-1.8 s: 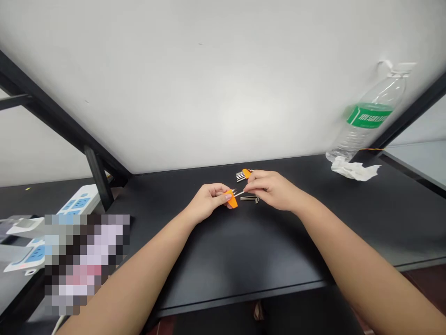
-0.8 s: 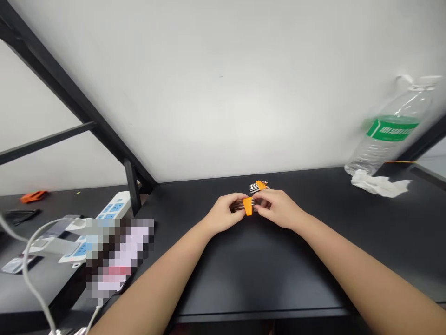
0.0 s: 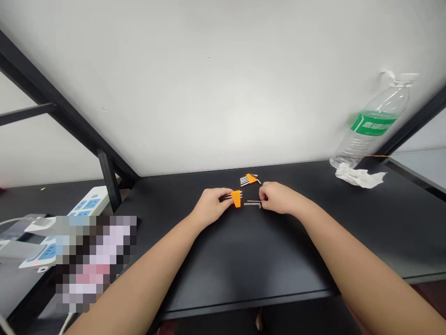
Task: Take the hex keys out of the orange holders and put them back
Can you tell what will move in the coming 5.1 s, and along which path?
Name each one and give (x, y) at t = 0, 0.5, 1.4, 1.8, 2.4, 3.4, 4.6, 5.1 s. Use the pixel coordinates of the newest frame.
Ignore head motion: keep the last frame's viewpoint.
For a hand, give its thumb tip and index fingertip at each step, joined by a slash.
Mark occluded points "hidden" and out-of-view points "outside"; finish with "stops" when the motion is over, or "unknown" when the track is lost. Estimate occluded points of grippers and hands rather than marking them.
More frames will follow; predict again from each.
medium dark hex key: (254, 201) (247, 196) (245, 196) (238, 198) (234, 199) hidden hidden hidden
slim dark hex key: hidden hidden hidden hidden hidden (253, 204) (241, 198) (239, 204)
left hand: (234, 200)/(238, 196) (231, 198)/(236, 192) (232, 200)/(238, 196) (241, 206)/(242, 195) (239, 205)/(241, 198) (234, 203)/(235, 188) (238, 206)/(237, 195) (241, 211)/(242, 196)
right hand: (265, 204)/(264, 204) (259, 196)/(254, 200) (254, 194)/(250, 199) (248, 195)/(244, 199) (245, 200)/(240, 201) (265, 205)/(263, 207) (246, 202)/(242, 202) (246, 204)/(244, 200)

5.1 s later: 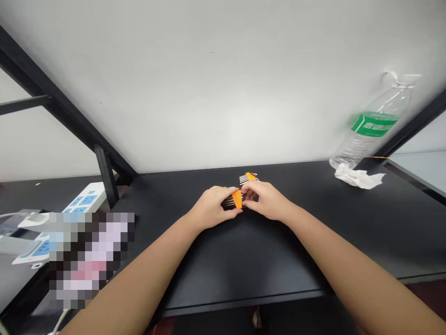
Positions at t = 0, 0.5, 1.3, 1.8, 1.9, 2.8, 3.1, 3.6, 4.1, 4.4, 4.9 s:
yellow-orange holder for dark hex keys: (238, 199) (234, 196) (232, 192) stops
small dark hex key: hidden (250, 204) (244, 198) (244, 197) (244, 197) (238, 196) (236, 197) hidden hidden hidden hidden
tiny dark hex key: hidden (250, 206) hidden hidden hidden hidden hidden (251, 203) (243, 197) stops
left hand: (240, 210)/(241, 194) (237, 206)/(238, 193) (236, 202)/(234, 186) (237, 202)/(234, 186) (237, 202)/(234, 186) (235, 201)/(233, 186) (237, 202)/(235, 189) (236, 201)/(234, 186) stops
right hand: (245, 203)/(243, 198) (261, 203)/(261, 205) (257, 199)/(256, 203) (255, 198)/(257, 203) (255, 197)/(256, 202) (244, 196)/(239, 202) (245, 196)/(241, 200) (260, 208)/(259, 209) (253, 200)/(254, 203) stops

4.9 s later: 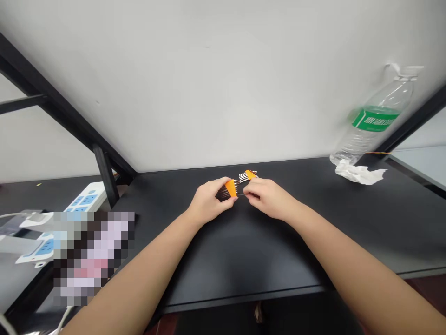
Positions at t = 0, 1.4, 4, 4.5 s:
yellow-orange holder for dark hex keys: (231, 188) (219, 183) (216, 177) (216, 177)
orange holder for silver hex keys: (250, 174) (248, 178) (243, 195) (240, 196)
left hand: (234, 198)/(232, 181) (219, 190)/(220, 176) unknown
right hand: (251, 195)/(250, 202) (256, 182)/(253, 185) (247, 200)/(250, 194) (243, 202)/(245, 197)

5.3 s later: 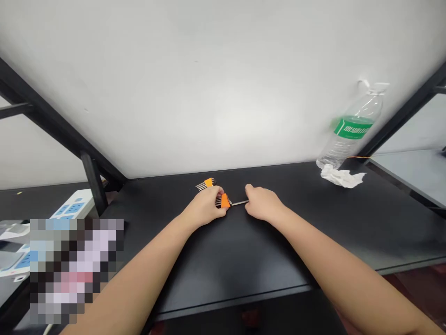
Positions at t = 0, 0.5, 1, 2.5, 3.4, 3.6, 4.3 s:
largest silver hex key: (240, 203) (232, 212) stops
long silver hex key: hidden hidden (232, 195) (233, 210) stops
medium silver hex key: hidden hidden hidden (234, 196) (235, 207) stops
left hand: (226, 208)/(225, 198) (225, 208)/(228, 199) (226, 200)/(227, 185) (228, 204)/(231, 189) (226, 202)/(228, 186) (228, 202)/(230, 186) (230, 205)/(232, 191)
right hand: (251, 204)/(248, 199) (233, 203)/(233, 201) (235, 201)/(229, 193) (240, 201)/(237, 195) (247, 211)/(239, 211) (239, 200)/(238, 199) (237, 202)/(233, 198)

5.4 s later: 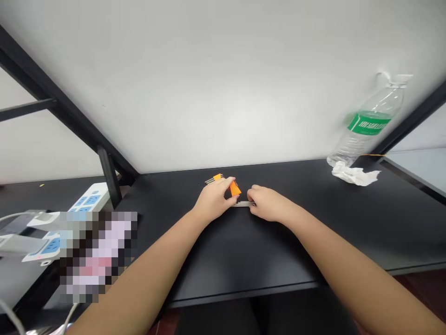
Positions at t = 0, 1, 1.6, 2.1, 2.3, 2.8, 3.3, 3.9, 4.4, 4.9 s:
small silver hex key: hidden hidden hidden (242, 188) (241, 188) (246, 186) (249, 196) hidden hidden hidden
tiny silver hex key: hidden hidden hidden hidden hidden hidden hidden (244, 187) (252, 191) (247, 196)
left hand: (234, 196)/(235, 181) (235, 199)/(237, 184) (234, 198)/(236, 182) (238, 199)/(241, 184) (239, 200)/(243, 187) (236, 199)/(238, 183) (235, 198)/(236, 182) (241, 201)/(245, 187) (235, 197)/(235, 181) (234, 197)/(235, 180)
right hand: (254, 206)/(253, 207) (259, 190)/(255, 188) (248, 203)/(249, 195) (246, 196)/(242, 192) (244, 193)/(242, 188) (257, 188)/(253, 186) (253, 202)/(253, 200) (246, 192)/(244, 189) (260, 193)/(257, 194) (253, 202)/(249, 200)

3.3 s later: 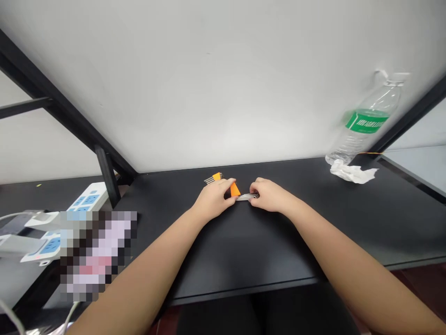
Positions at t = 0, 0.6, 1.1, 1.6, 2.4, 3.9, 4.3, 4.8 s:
orange holder for silver hex keys: (235, 190) (240, 193) (233, 191) (232, 189) (229, 182) (231, 185) (231, 185) (239, 192)
largest silver hex key: (243, 200) (243, 200) (243, 200) (243, 200) (244, 184) (235, 190) (234, 190) (239, 198)
long silver hex key: (243, 198) (243, 198) (243, 198) (243, 198) (243, 198) (247, 196) (244, 185) (242, 194)
tiny silver hex key: hidden (243, 185) (251, 190) (247, 195) hidden hidden hidden hidden
left hand: (235, 197)/(236, 181) (241, 200)/(244, 186) (235, 196)/(235, 180) (233, 195)/(234, 179) (231, 189)/(230, 173) (232, 192)/(234, 176) (232, 193)/(234, 177) (238, 198)/(243, 184)
right hand: (253, 200)/(253, 198) (246, 191)/(243, 188) (259, 192)/(257, 193) (252, 201)/(249, 199) (255, 182)/(250, 186) (259, 195)/(257, 198) (256, 183)/(251, 188) (247, 194)/(247, 195)

